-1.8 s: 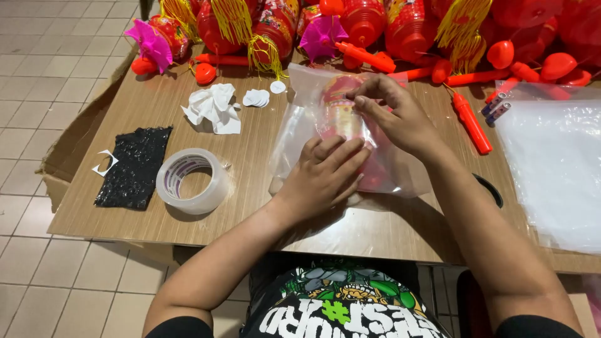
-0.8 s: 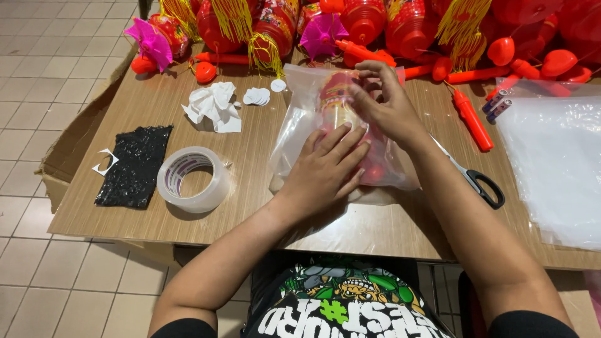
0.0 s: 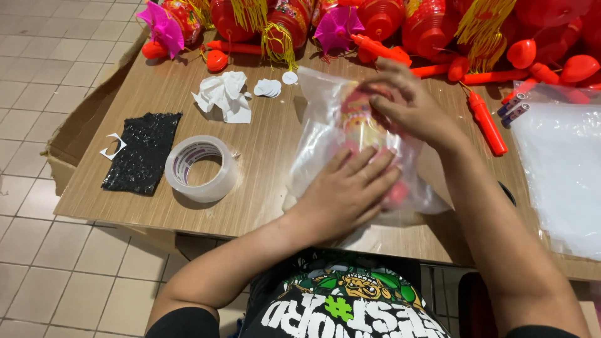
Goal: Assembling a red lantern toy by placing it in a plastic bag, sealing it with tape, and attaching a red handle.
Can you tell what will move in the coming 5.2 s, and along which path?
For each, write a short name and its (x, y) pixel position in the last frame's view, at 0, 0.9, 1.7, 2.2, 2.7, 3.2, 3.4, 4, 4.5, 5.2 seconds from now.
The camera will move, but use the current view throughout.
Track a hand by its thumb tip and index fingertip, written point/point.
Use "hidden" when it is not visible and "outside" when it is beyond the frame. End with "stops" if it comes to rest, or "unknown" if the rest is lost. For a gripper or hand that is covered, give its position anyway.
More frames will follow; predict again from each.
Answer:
red lantern in clear plastic bag: (364, 146) (375, 176) (376, 176) (361, 152) stops
round white label: hidden hidden hidden (342, 56) (370, 132) stops
roll of clear tape: (201, 169) (201, 169) (201, 169) (201, 169) (201, 169) (201, 169) (201, 169) (185, 186) (192, 213) (206, 219)
left hand: (391, 207)/(399, 168) (252, 81)/(263, 83) (250, 77)/(252, 80) (339, 55)/(331, 59) (369, 118)/(350, 126) (328, 122)/(326, 113) (238, 162)/(225, 150) (212, 169)/(214, 164) (231, 185)/(203, 173) (250, 172)/(246, 175)
right hand: (373, 99)/(364, 89) (382, 142)/(373, 124) (378, 140)/(369, 123) (364, 99)/(358, 84) (401, 84)/(400, 78) (424, 81)/(428, 68) (404, 149)/(404, 132) (237, 232)/(234, 209) (238, 220)/(239, 201) (263, 225)/(259, 204)

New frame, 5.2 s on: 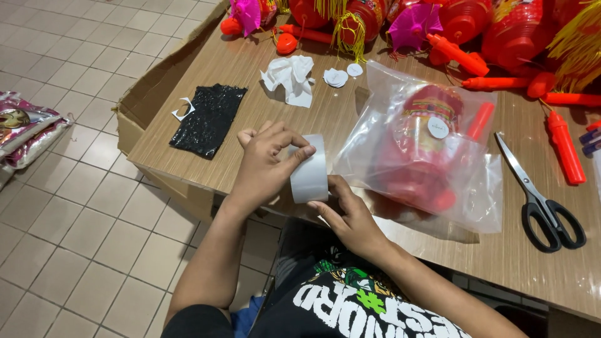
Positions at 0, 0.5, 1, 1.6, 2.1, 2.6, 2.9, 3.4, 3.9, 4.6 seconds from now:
roll of clear tape: (307, 169) (307, 171) (312, 172) (314, 173) (320, 173) (321, 171) (317, 176) (316, 181) (312, 188) (298, 185)
left hand: (314, 148)/(309, 151) (308, 132)/(307, 148) (320, 145)/(307, 150) (317, 132)/(307, 153) (319, 136)/(307, 151) (320, 138)/(308, 153) (311, 124)/(306, 156) (279, 113)/(297, 160) (260, 129)/(305, 164) (239, 109)/(307, 148)
right hand: (313, 203)/(313, 183) (313, 204)/(312, 185) (311, 205)/(312, 187) (311, 205)/(311, 187) (313, 204)/(313, 188) (314, 205)/(314, 189) (313, 207)/(310, 192) (311, 215)/(322, 173) (316, 145)/(311, 127) (307, 148)/(302, 144)

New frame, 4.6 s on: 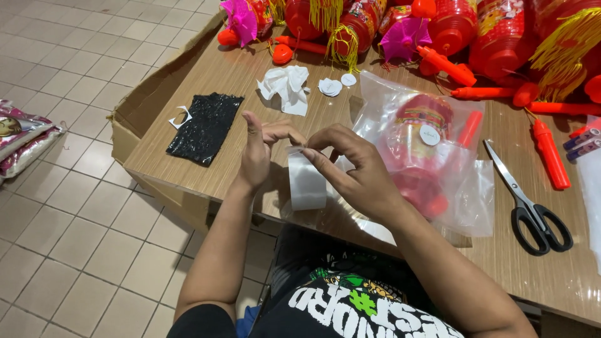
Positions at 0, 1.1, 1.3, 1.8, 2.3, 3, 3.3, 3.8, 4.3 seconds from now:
roll of clear tape: (306, 180) (301, 176) (300, 176) (302, 173) (305, 174) (300, 172) (297, 172) (299, 169) (300, 169)
black-handled scissors: (526, 202) (526, 202) (526, 202) (526, 202) (521, 201) (541, 189) (522, 160) (407, 137) (379, 131)
left hand: (240, 115)/(305, 153) (223, 141)/(314, 126) (220, 137)/(314, 135) (229, 122)/(313, 136) (230, 118)/(316, 130) (229, 109)/(314, 125) (227, 108)/(312, 125) (232, 108)/(312, 122) (236, 110)/(317, 130)
right hand: (307, 152)/(301, 149) (296, 141)/(312, 133) (293, 145)/(312, 125) (430, 183)/(435, 161) (522, 226)/(532, 214) (538, 207)/(556, 194) (510, 193)/(536, 149) (432, 171)/(420, 123) (414, 155)/(393, 119)

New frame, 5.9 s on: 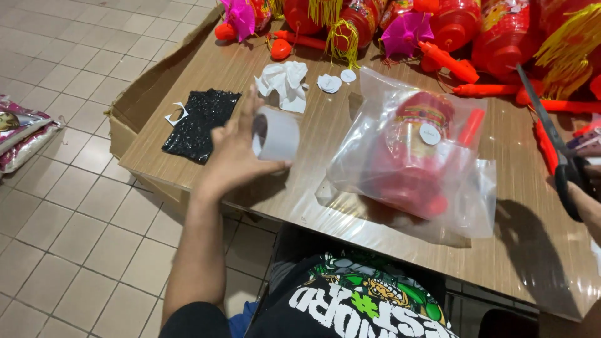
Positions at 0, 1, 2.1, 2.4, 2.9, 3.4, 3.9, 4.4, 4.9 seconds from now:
roll of clear tape: (275, 136) (260, 140) (263, 144) stops
black-handled scissors: (559, 150) (522, 193) (537, 195) stops
piece of clear tape: hidden hidden (459, 164) (451, 158) (459, 146) (448, 128) (442, 140) (431, 145) (430, 143)
left hand: (291, 172)/(251, 87) (312, 166)/(292, 97) (375, 196)/(445, 171) (364, 175)/(438, 161) (393, 185)/(441, 144) (408, 148)/(425, 103) (432, 165)/(443, 134) (415, 140)/(429, 104) (412, 138)/(423, 99)
right hand: (556, 186)/(567, 175) (528, 213)/(536, 199) (447, 175)/(455, 165) (445, 174)/(452, 160) (459, 168)/(466, 161) (461, 141)/(485, 126) (448, 141)/(463, 127) (431, 153)/(437, 138) (423, 158)/(429, 139)

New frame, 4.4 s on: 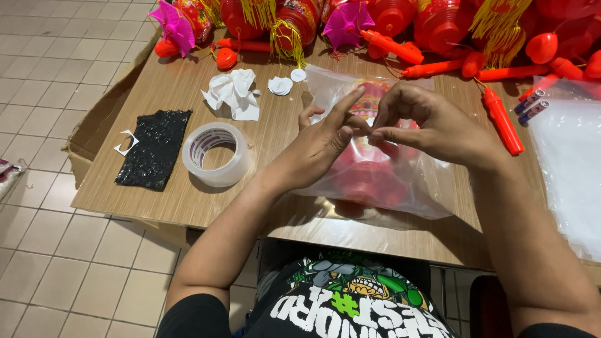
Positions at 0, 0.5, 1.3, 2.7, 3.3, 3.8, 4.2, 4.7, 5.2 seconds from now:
red lantern in clear plastic bag: (368, 144) (368, 144) (368, 144) (368, 144) (368, 144) (373, 145) (386, 156) outside outside
round white label: (371, 125) (371, 125) (371, 125) (371, 125) (371, 125) (370, 129) (382, 130) (573, 168) outside
left hand: (350, 131)/(364, 90) (346, 129)/(357, 86) (344, 127)/(355, 86) (343, 127)/(354, 84) (336, 129)/(351, 85) (340, 128)/(332, 133) (348, 147)/(347, 130) (456, 177)/(464, 148) (455, 199)/(462, 185)
right hand: (376, 138)/(379, 123) (370, 145)/(372, 125) (378, 143)/(382, 131) (396, 146)/(375, 126) (442, 156)/(447, 120) (429, 133)/(426, 135) (424, 144)/(408, 150) outside outside

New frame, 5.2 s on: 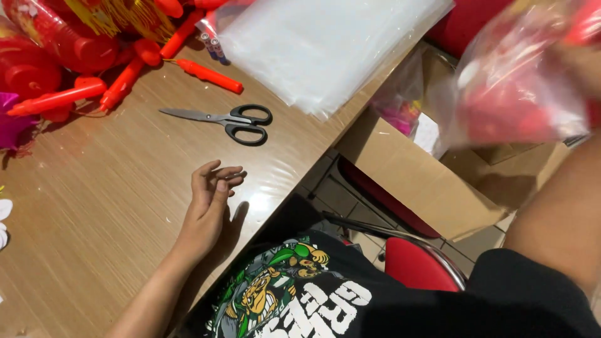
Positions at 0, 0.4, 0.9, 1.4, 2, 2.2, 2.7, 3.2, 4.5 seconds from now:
red lantern in clear plastic bag: (512, 84) (436, 124) (389, 142) stops
empty clear plastic bag: hidden hidden hidden (334, 29) (308, 18) outside (43, 196) (143, 225) (150, 227)
left hand: (223, 185)/(222, 166) (227, 184)/(230, 168) (158, 163)/(148, 154) (48, 171)/(29, 171) (39, 171)/(30, 166) (33, 174)/(27, 167) outside (84, 232)/(75, 198) (132, 169)/(112, 135)
right hand: (540, 69)/(539, 60) (430, 113)/(444, 100) (423, 71)/(443, 66) (268, 80)/(286, 57) outside/(319, 1) outside (153, 232)/(105, 226) (203, 220)/(174, 190) (211, 230)/(186, 176)

